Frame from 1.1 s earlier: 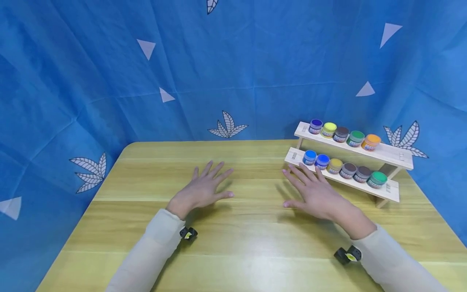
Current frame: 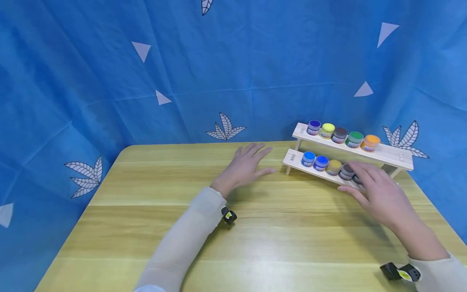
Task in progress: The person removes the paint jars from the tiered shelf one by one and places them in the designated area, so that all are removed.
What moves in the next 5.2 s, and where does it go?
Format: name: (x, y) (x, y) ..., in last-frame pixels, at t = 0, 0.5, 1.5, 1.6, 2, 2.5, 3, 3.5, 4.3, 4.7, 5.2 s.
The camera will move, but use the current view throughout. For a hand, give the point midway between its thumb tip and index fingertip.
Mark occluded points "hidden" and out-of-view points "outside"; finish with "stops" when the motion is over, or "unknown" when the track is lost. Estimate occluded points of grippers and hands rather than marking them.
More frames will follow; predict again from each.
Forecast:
wooden two-tier shelf: (345, 164) (345, 164) (346, 164) (346, 164) (346, 163) (339, 164) (329, 163) (319, 163) (297, 165) (291, 168) (288, 171)
dark violet paint jar: (314, 127) (314, 127) (314, 127) (314, 127) (314, 127) (306, 129) (296, 131) (285, 134) (261, 142) (254, 145) (251, 148)
lemon yellow paint jar: (327, 131) (327, 131) (327, 131) (327, 131) (327, 131) (319, 132) (309, 134) (298, 136) (274, 142) (267, 145) (265, 147)
dark brown paint jar: (339, 135) (339, 135) (339, 135) (339, 135) (339, 135) (332, 136) (322, 137) (311, 139) (287, 143) (281, 147) (277, 149)
left hand: (274, 158) (289, 159) (304, 163) (304, 163) (303, 162) (296, 164) (286, 167) (278, 171) (257, 181) (251, 186) (248, 189)
right hand: (343, 175) (373, 178) (380, 189) (380, 190) (380, 190) (374, 189) (364, 190) (355, 188) (335, 188) (329, 189) (327, 191)

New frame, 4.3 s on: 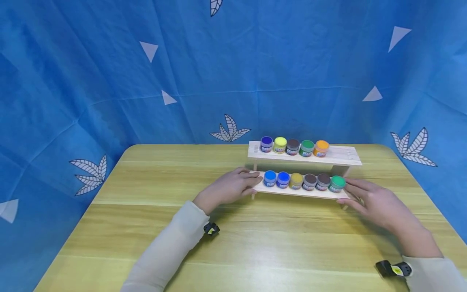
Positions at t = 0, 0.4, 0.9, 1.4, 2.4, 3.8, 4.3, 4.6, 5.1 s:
wooden two-tier shelf: (302, 169) (296, 172) (293, 175) stops
dark violet paint jar: (266, 144) (259, 148) (256, 150) (255, 151) (256, 150) (225, 154) (219, 163) (218, 167) (217, 171)
lemon yellow paint jar: (279, 145) (273, 148) (270, 150) stops
dark brown paint jar: (293, 147) (286, 150) (283, 153) stops
left hand: (261, 184) (255, 188) (252, 192) (252, 185) (260, 149) (230, 152) (224, 160) (224, 165) (222, 169)

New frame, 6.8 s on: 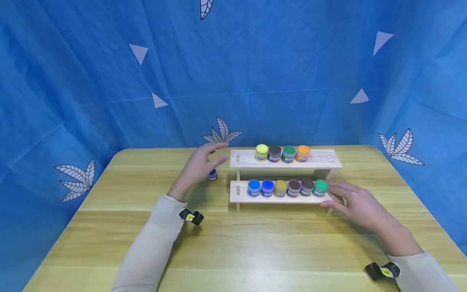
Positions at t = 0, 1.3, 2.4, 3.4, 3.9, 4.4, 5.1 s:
lemon yellow paint jar: (261, 152) (261, 151) (251, 150) (220, 150) (208, 153) (199, 160) (196, 166)
left hand: (230, 150) (266, 148) (257, 148) (227, 147) (214, 151) (205, 157) (203, 162)

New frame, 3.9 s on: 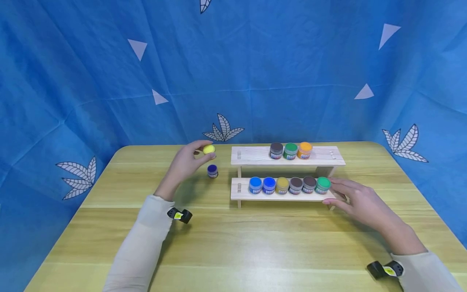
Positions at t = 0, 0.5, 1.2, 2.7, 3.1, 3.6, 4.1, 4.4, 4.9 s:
lemon yellow paint jar: (209, 151) (200, 158) (197, 163) (199, 171) stops
left hand: (216, 149) (207, 155) (204, 160) (205, 169) (205, 168) (205, 165) (215, 153) (227, 148) (251, 146)

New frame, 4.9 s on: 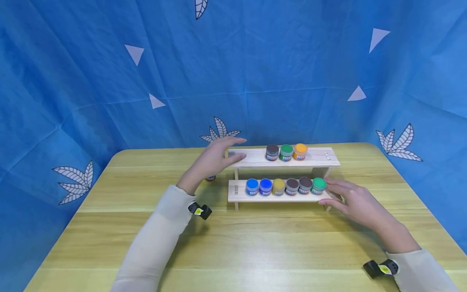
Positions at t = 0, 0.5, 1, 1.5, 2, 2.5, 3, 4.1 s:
dark brown paint jar: (272, 152) (272, 152) (272, 152) (272, 151) (271, 151) (263, 150) (249, 150) (217, 150)
left hand: (248, 148) (264, 146) (274, 146) (278, 149) (278, 149) (270, 147) (256, 147) (225, 148)

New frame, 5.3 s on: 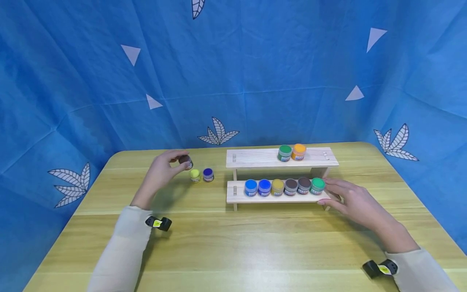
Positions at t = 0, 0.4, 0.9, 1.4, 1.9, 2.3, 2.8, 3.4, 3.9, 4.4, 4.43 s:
dark brown paint jar: (185, 161) (181, 165) (179, 169) (180, 174) (181, 175) stops
left hand: (192, 157) (187, 161) (184, 165) (187, 170) (188, 172) (187, 171) (188, 165) (205, 154) (234, 147) (259, 145) (260, 145)

